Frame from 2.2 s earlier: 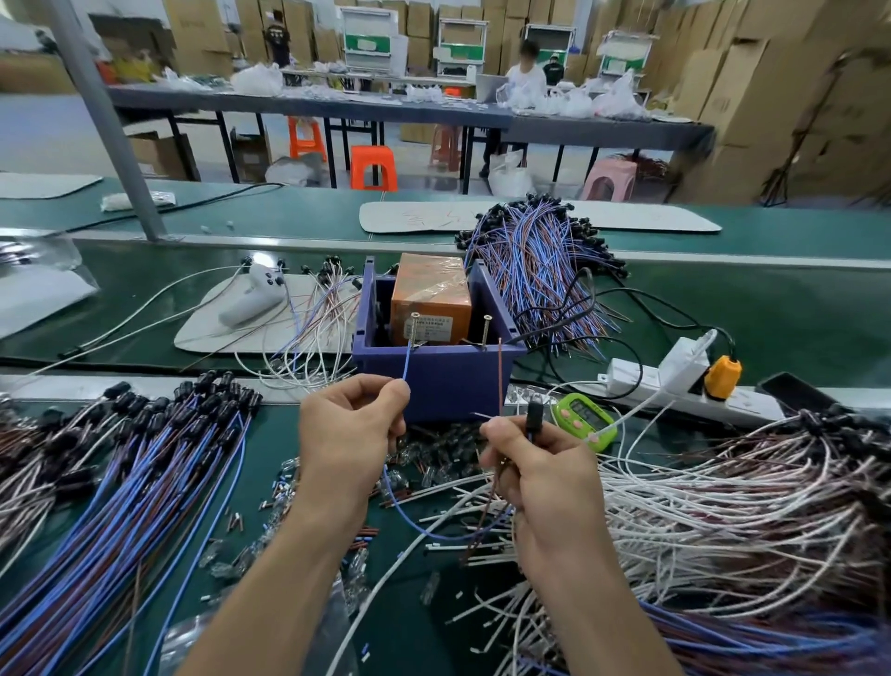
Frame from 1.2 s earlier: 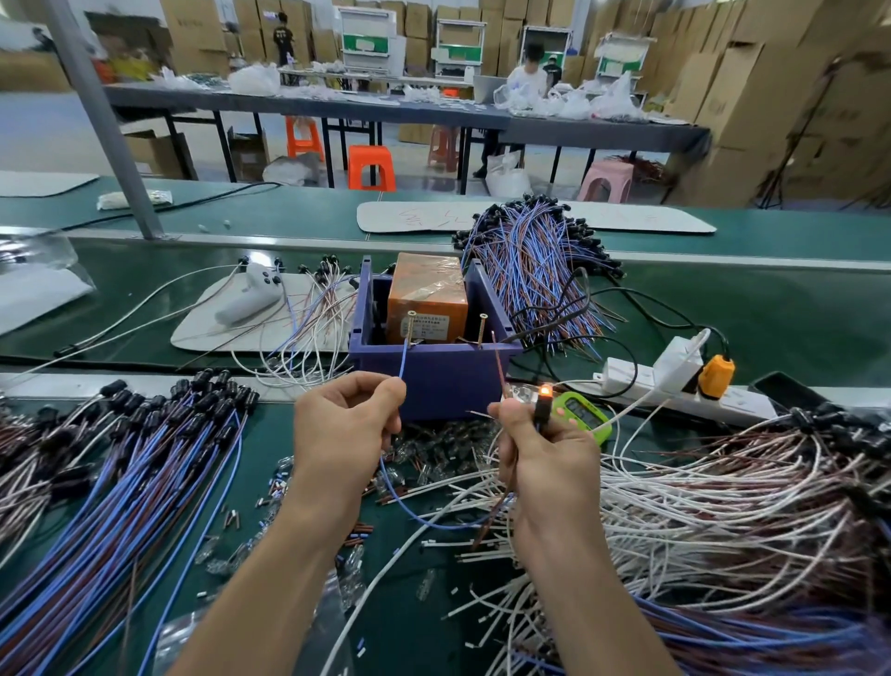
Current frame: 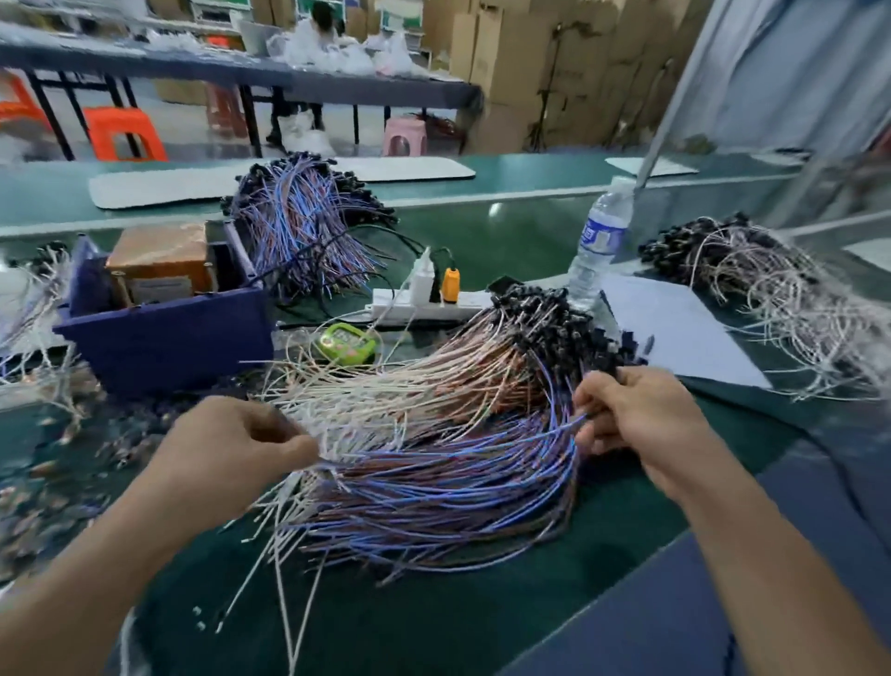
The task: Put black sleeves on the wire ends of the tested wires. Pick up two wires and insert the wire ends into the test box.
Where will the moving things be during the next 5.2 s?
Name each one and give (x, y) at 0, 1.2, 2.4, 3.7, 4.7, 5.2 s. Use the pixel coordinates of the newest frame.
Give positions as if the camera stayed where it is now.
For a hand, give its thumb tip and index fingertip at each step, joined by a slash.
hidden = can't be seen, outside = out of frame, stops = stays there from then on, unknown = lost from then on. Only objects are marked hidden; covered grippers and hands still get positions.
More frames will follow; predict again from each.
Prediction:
blue and brown wire pair with black socket: hidden hidden hidden (179, 513) (200, 512) (200, 516)
left hand: (326, 439)/(318, 444) (94, 491)/(162, 410) outside (55, 481)/(41, 471) (91, 466)/(89, 437) (61, 444)/(51, 436)
right hand: (583, 388)/(579, 408) (228, 412)/(214, 417) outside (99, 459)/(95, 494) (133, 451)/(140, 455) (123, 464)/(126, 470)

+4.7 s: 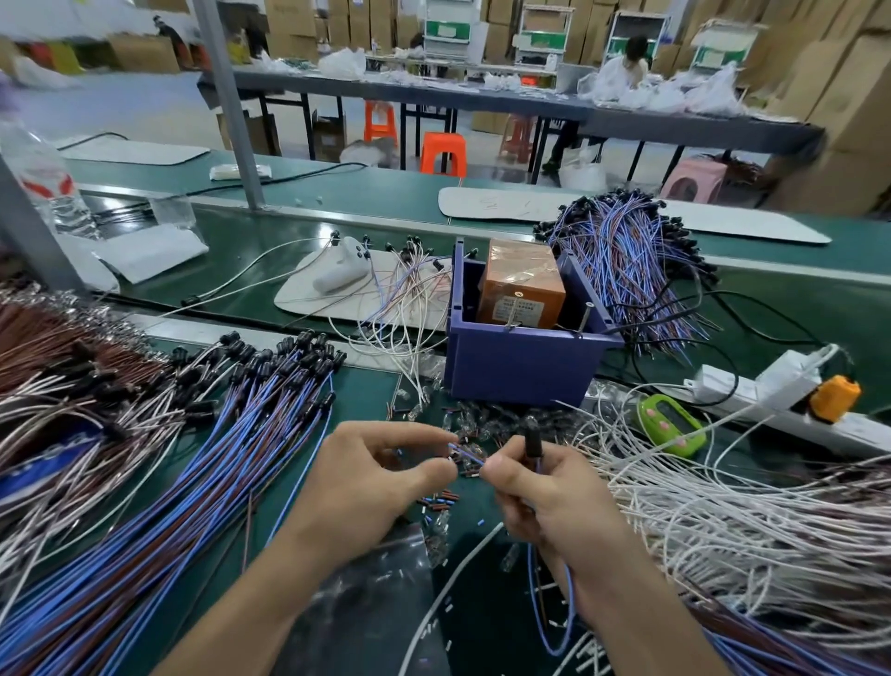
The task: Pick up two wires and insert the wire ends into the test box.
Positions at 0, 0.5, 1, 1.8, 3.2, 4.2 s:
blue and brown wire pair with black socket: (533, 571) (535, 578) (525, 558) (538, 476) (550, 482) (548, 488)
left hand: (457, 470)/(458, 439) (437, 436)/(440, 429) (492, 440)/(504, 438) (477, 317)/(493, 334) (508, 337)/(520, 366) (563, 374)/(568, 376)
right hand: (477, 464)/(498, 482) (470, 475)/(489, 494) (494, 435)/(487, 454) (609, 360)/(595, 363) (594, 372)/(588, 382) (547, 383)/(558, 406)

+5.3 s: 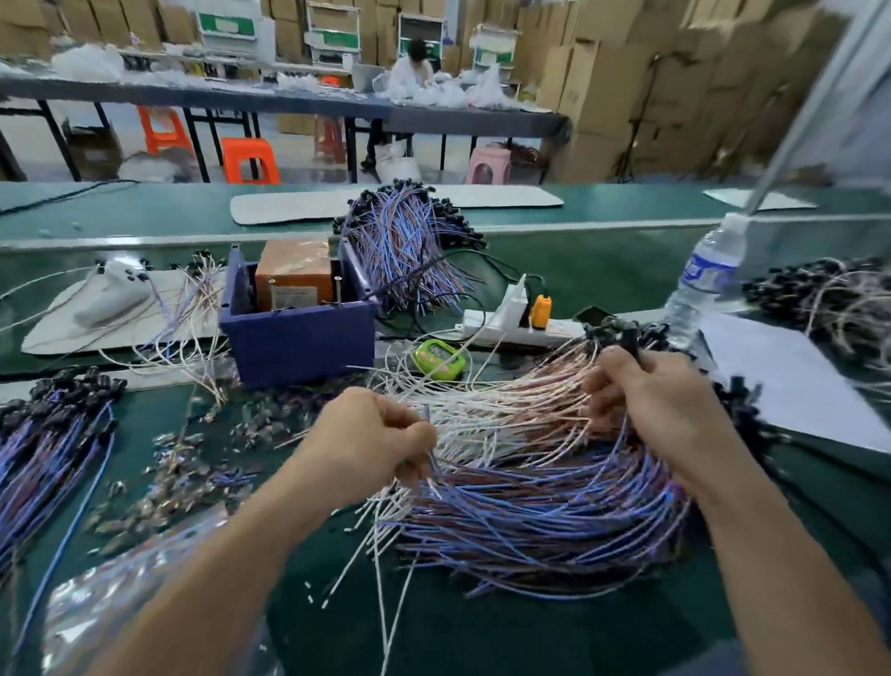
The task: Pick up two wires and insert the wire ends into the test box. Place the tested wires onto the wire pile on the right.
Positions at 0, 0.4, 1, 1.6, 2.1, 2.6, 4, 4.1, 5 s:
blue and brown wire pair with black socket: (536, 495) (608, 499) hidden hidden hidden hidden hidden hidden hidden
blue and brown wire pair with black socket: hidden hidden hidden hidden hidden hidden (290, 418) (302, 444) (337, 475)
left hand: (427, 435)/(430, 455) (527, 465)/(502, 489) (391, 411)/(403, 426) (76, 418)/outside (111, 443)/outside (86, 461)/(6, 405) (264, 428)/(269, 433) (292, 402)/(293, 410) (227, 387)/(232, 399)
right hand: (605, 347)/(586, 393) (661, 399)/(676, 421) (431, 392)/(435, 382) (132, 407)/(140, 425) (65, 407)/(112, 434) (86, 411)/(92, 412) (300, 380)/(288, 397) (280, 396)/(276, 419) (302, 424)/(291, 434)

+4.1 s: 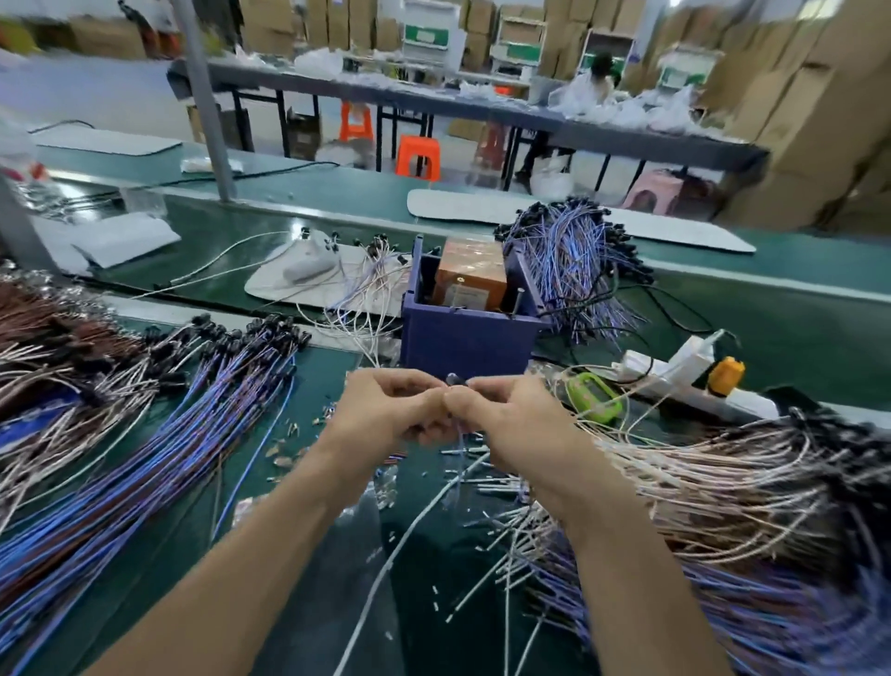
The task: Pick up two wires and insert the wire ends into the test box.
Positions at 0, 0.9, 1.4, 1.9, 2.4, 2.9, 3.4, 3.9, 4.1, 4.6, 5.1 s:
blue and brown wire pair with black socket: (458, 446) (479, 486) (477, 489) (463, 486) (471, 500) (481, 468) (482, 464) (496, 452) (499, 439) (485, 432) (490, 432)
left hand: (457, 402)/(455, 409) (401, 369)/(400, 380) (451, 407)/(451, 398) (448, 405)/(454, 399) (431, 391)/(448, 399) (431, 325)/(441, 345) (441, 331)/(452, 349) (434, 329)/(446, 344) (441, 330)/(451, 345) stops
right hand: (449, 393)/(441, 414) (451, 423)/(446, 431) (454, 422)/(448, 432) (446, 419)/(449, 419) (476, 397)/(479, 403) (506, 387)/(508, 393) (512, 387)/(517, 393) (546, 362)/(554, 369) (548, 346)/(558, 358) (518, 348)/(527, 356) (517, 354)/(530, 359)

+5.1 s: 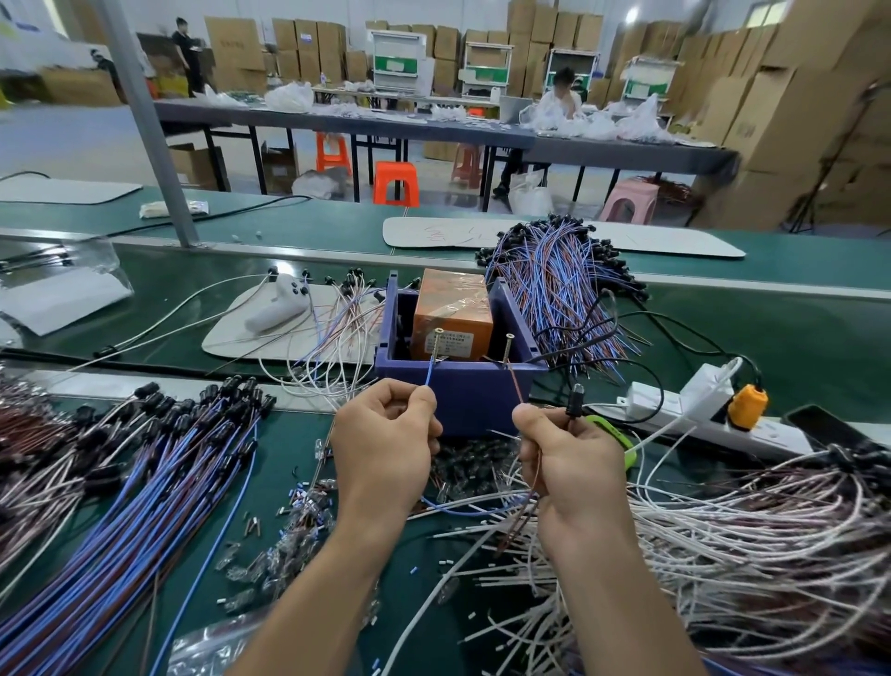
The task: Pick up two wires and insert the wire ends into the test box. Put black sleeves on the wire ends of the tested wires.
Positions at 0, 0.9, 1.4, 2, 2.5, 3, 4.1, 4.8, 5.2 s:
blue and brown wire pair with black socket: (487, 513) (492, 516) (485, 507) (474, 553) (479, 584) (481, 580) (494, 581) (500, 579) (512, 579)
left hand: (425, 389)/(438, 404) (430, 392)/(442, 400) (427, 389)/(438, 397) (360, 371)/(364, 389) (474, 408)/(483, 423) (449, 402)/(457, 479) (466, 435)/(446, 489) (453, 444)/(431, 496) (462, 429)/(446, 498)
right hand: (512, 411)/(528, 418) (527, 414)/(546, 424) (508, 407)/(520, 414) (465, 463)/(469, 474) (485, 512)/(456, 519) (449, 464)/(461, 521) (455, 466)/(475, 526) (450, 468)/(475, 528) (451, 470)/(450, 503)

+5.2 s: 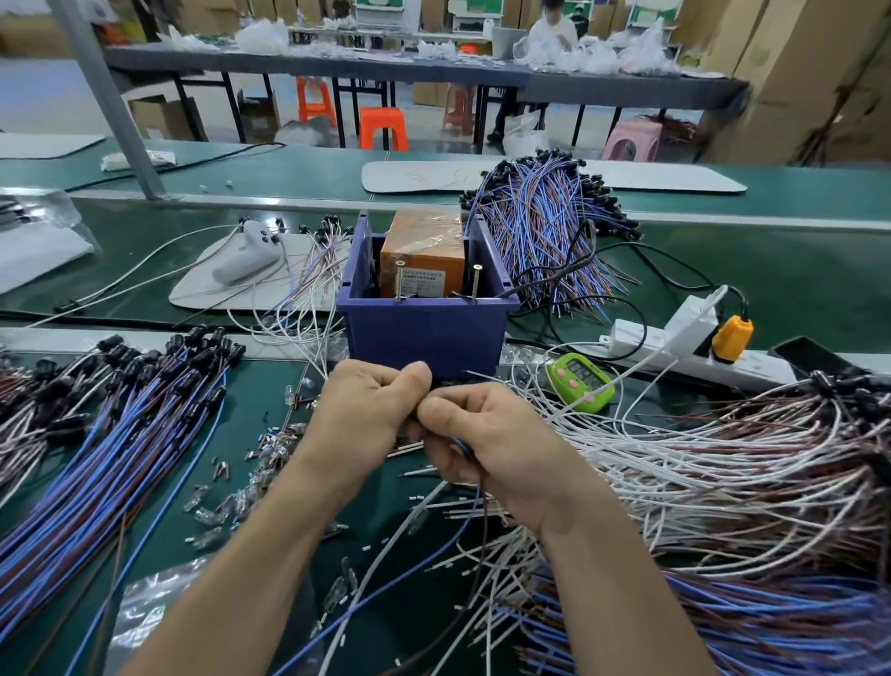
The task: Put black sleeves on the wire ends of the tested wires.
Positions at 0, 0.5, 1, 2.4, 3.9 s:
blue and brown wire pair with black socket: (476, 509) (479, 501) (488, 509) (487, 568) (438, 506)
left hand: (427, 366)/(410, 434) (419, 341)/(429, 414) (426, 349)/(434, 412) (447, 403)/(447, 360) (400, 402)/(392, 385)
right hand: (415, 406)/(412, 438) (435, 376)/(428, 426) (422, 386)/(423, 433) (390, 512)/(402, 537) (418, 447)/(401, 419)

